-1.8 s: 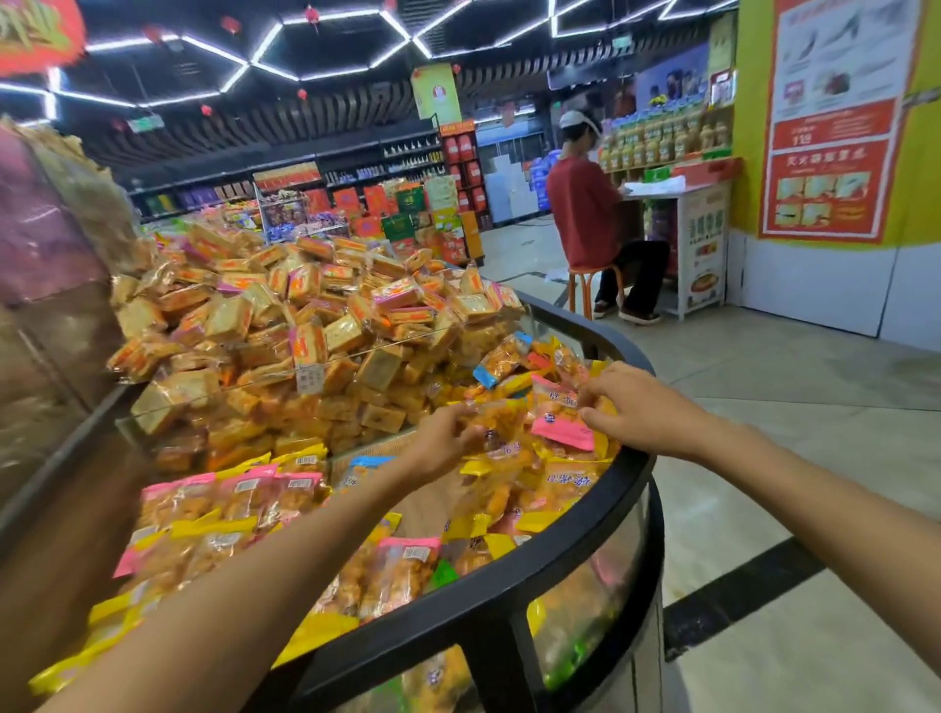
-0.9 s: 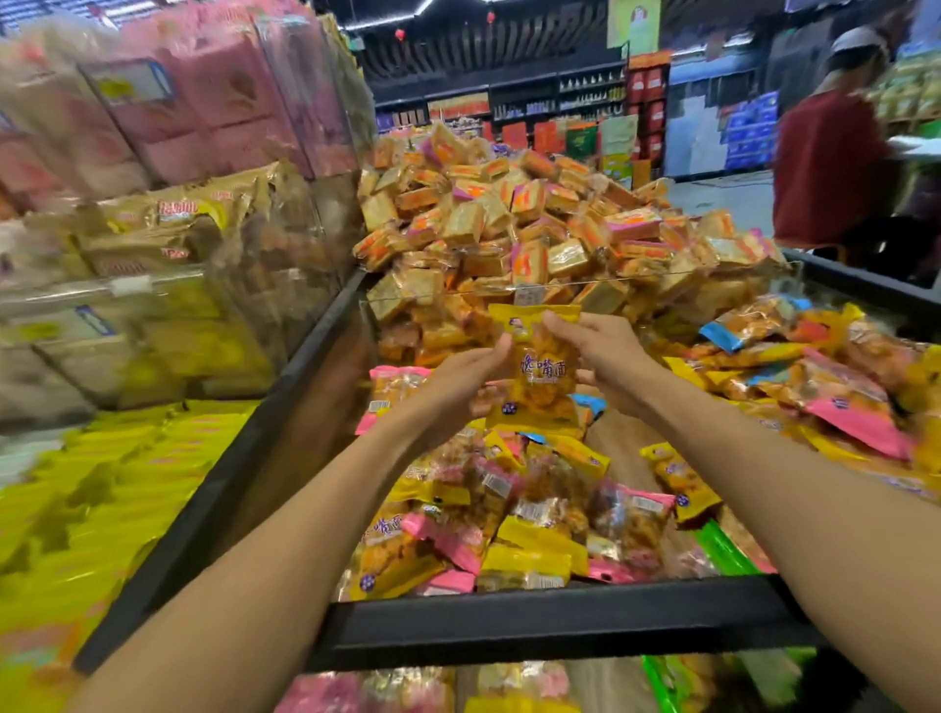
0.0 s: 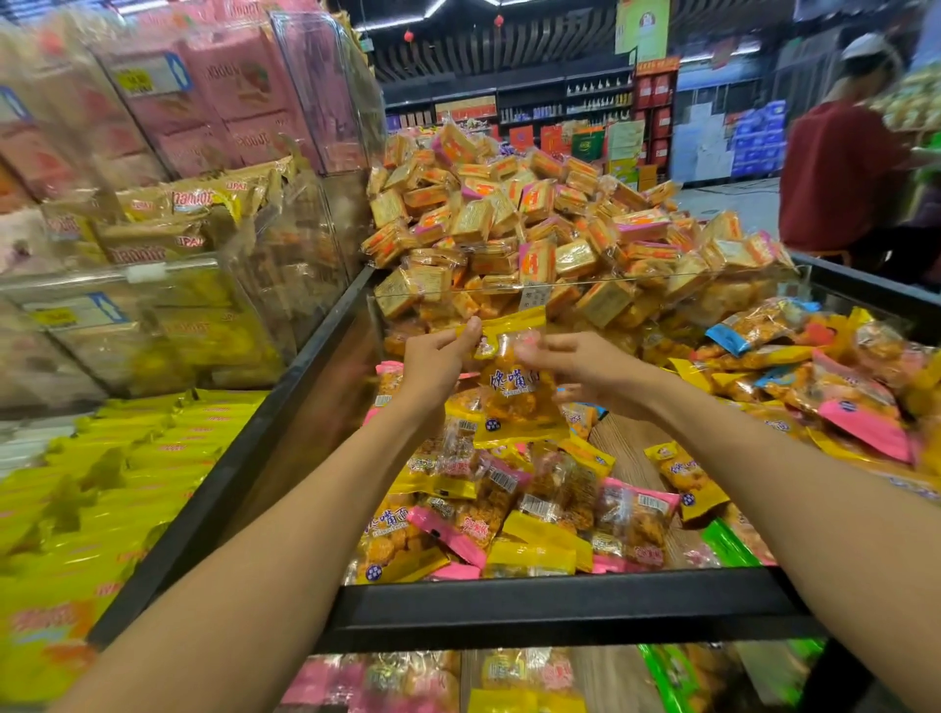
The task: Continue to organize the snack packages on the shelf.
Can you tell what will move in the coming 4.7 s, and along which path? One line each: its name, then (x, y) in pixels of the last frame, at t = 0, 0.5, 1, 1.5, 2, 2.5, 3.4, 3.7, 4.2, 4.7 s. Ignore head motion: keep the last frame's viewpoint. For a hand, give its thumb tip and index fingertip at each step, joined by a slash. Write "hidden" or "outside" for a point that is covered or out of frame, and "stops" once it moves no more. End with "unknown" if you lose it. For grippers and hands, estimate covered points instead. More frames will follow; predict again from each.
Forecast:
yellow snack packet: (512, 378) (512, 346) (527, 336) (511, 322) (515, 334) (512, 338) (408, 408) (412, 406) hidden hidden
left hand: (481, 318)/(489, 344) (488, 307)/(493, 334) (512, 395)/(498, 347) (513, 313)/(522, 328) (514, 337)/(519, 336) (532, 343)/(496, 321) (404, 402)/(374, 403) (402, 409)/(389, 411) (652, 335)/(633, 350) (884, 398)/(858, 418)
right hand: (509, 356)/(509, 362) (522, 410)/(516, 373) (526, 370)/(516, 341) (506, 344)/(515, 306) (513, 302)/(524, 311) (504, 318)/(504, 333) (573, 346)/(565, 346) (663, 339)/(651, 339) outside outside

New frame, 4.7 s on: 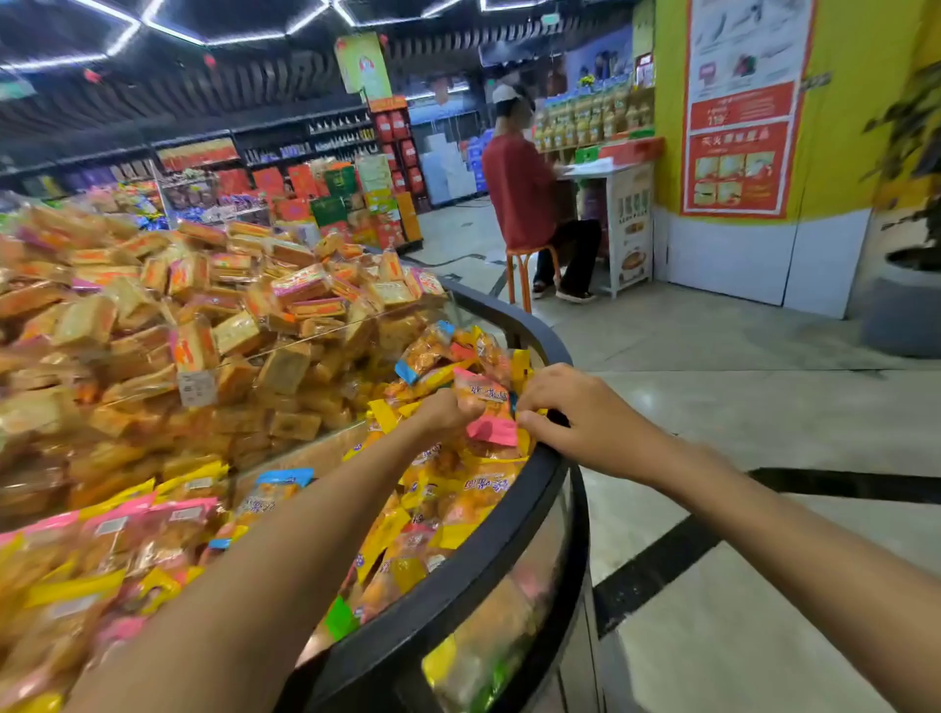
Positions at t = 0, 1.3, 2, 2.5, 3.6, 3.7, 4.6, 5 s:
pink snack packet: (487, 407) (122, 495) (149, 498) (117, 536) (84, 472) (82, 472) (31, 479) (39, 486)
left hand: (482, 405)/(466, 430) (90, 523)/(71, 513) (119, 533)/(90, 528) (25, 484)/(68, 505) (72, 564)/(64, 504) (74, 559)/(67, 492) (15, 476)/(59, 473) (46, 497)/outside
right hand: (519, 417)/(532, 432) (228, 453)/(240, 454) (150, 438)/(149, 444) (100, 450)/(100, 474) (113, 536)/(124, 494) (108, 532)/(120, 477) (43, 464)/(87, 448) (52, 480)/(89, 463)

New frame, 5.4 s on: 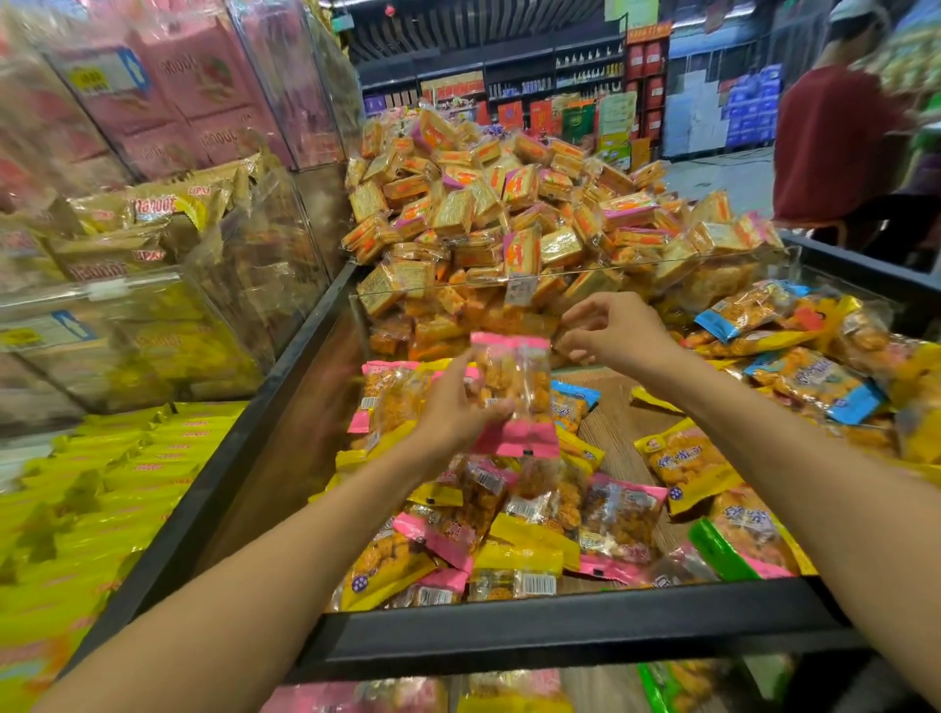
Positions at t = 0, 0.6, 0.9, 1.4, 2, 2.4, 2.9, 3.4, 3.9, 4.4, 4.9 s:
pink snack packet: (513, 394) (536, 466) (576, 528) stops
yellow snack packet: (687, 463) (687, 463) (687, 463) (687, 463) (700, 456) (702, 413) (556, 383) (525, 409) (519, 400) (492, 366) (498, 340)
left hand: (513, 405)/(485, 346) (523, 461)/(516, 463) (547, 417)/(524, 378) (698, 441)/(693, 427) (685, 444)/(679, 426) (686, 419)/(650, 403) (543, 377)/(510, 371) (517, 379)/(498, 379) (483, 336)/(489, 354) (451, 295)/(450, 325) (502, 405)/(475, 356)
right hand: (562, 340)/(560, 321) (767, 384)/(751, 380) (909, 364)/(888, 357) outside outside outside (591, 342)/(608, 357) (517, 339)/(514, 360) (521, 331)/(521, 354) (518, 422)/(495, 375) (517, 392)/(500, 356)

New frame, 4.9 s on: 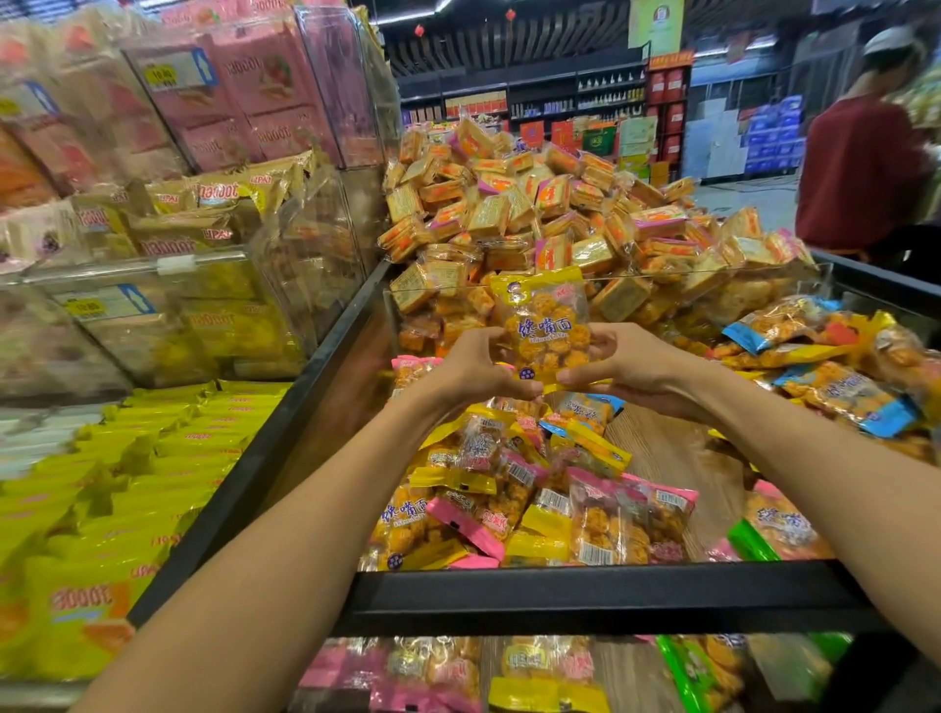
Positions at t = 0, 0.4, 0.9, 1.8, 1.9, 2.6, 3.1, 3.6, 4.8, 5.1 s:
yellow snack packet: (541, 332) (544, 310) (513, 324) (521, 352) (517, 374) (537, 410) (561, 418) (554, 415) hidden hidden
yellow snack packet: (790, 430) (790, 430) (790, 430) (790, 430) (790, 430) (790, 430) (790, 430) (798, 435) (678, 347) (574, 365)
left hand: (542, 395)/(513, 349) (548, 314)/(541, 323) (525, 324)/(520, 332) (522, 350)/(479, 306) (519, 369)/(480, 326) (538, 399)/(517, 376) (536, 404)/(531, 399) (783, 417)/(732, 443) (670, 350)/(637, 321) (574, 364)/(537, 338)
right hand: (558, 383)/(541, 348) (545, 370)/(552, 314) (536, 361)/(524, 314) (568, 337)/(569, 332) (590, 339)/(589, 332) (736, 390)/(727, 382) (878, 371)/(861, 365) (870, 396)/(852, 383) (837, 361)/(823, 354) (606, 333)/(621, 348)

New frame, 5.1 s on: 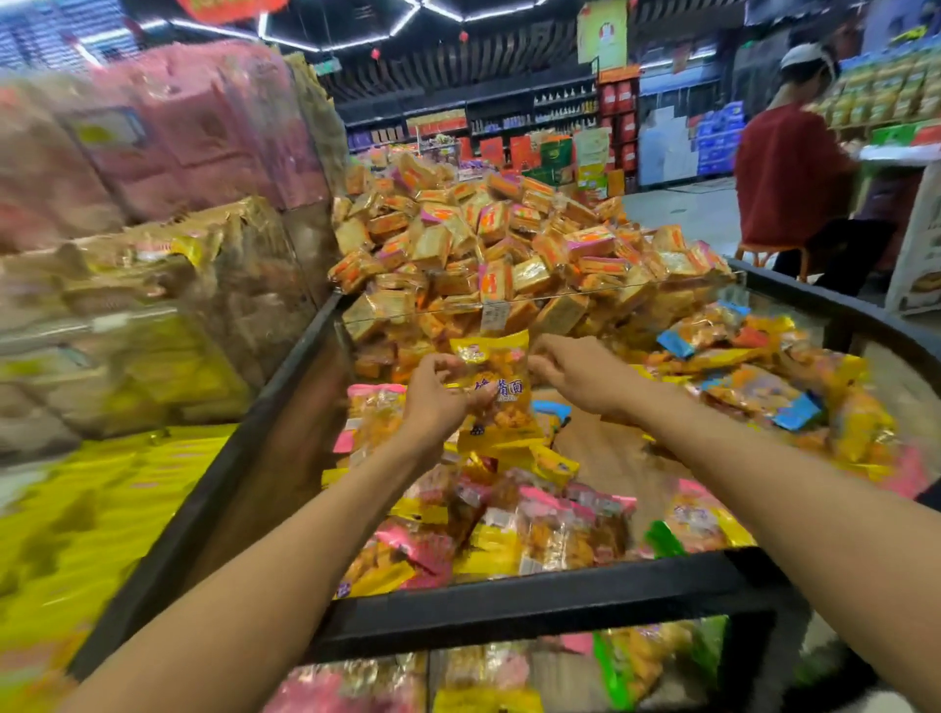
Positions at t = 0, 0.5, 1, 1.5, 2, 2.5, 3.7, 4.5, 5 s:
yellow snack packet: (497, 390) (514, 392) (506, 402) (476, 386) (478, 356) (489, 352) (482, 347) (487, 452) (503, 479)
left hand: (500, 388)/(465, 366) (519, 386)/(485, 369) (477, 344)/(483, 361) (441, 324)/(449, 346) (473, 332)/(469, 347) (480, 408)/(467, 368) (489, 351)/(487, 346) (497, 452)/(474, 394) (494, 478)/(471, 407)
right hand: (528, 356)/(544, 368) (511, 344)/(504, 360) (515, 330)/(504, 354) (472, 393)/(456, 379) (491, 412)/(467, 371) (489, 394)/(478, 364) (493, 331)/(493, 342) (566, 337)/(570, 327) (733, 361)/(731, 350)

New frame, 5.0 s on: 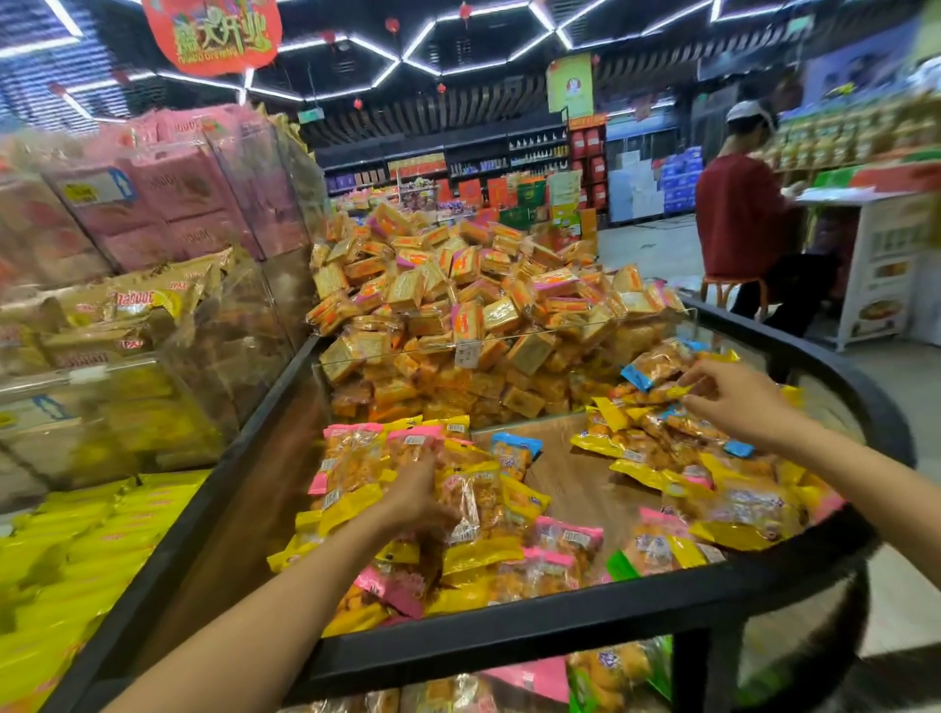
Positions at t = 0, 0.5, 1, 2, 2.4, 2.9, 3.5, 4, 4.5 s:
yellow snack packet: (606, 429) (606, 429) (611, 435) (565, 402) (466, 401) (468, 412) (455, 434) (434, 417) (429, 400)
left hand: (465, 514)/(442, 445) (565, 427)/(544, 415) (612, 433)/(597, 430) (555, 440)/(545, 404) (470, 431)/(445, 401) (474, 410)/(451, 408) (409, 387)/(424, 394) (385, 374)/(398, 389) (418, 353)/(438, 388)
right hand: (678, 395)/(677, 385) (696, 436)/(693, 422) (701, 443)/(693, 422) (706, 436)/(698, 419) (499, 373)/(514, 390) (475, 370)/(481, 391) (433, 412)/(432, 409) (446, 448)/(433, 423) (432, 441)/(424, 386)

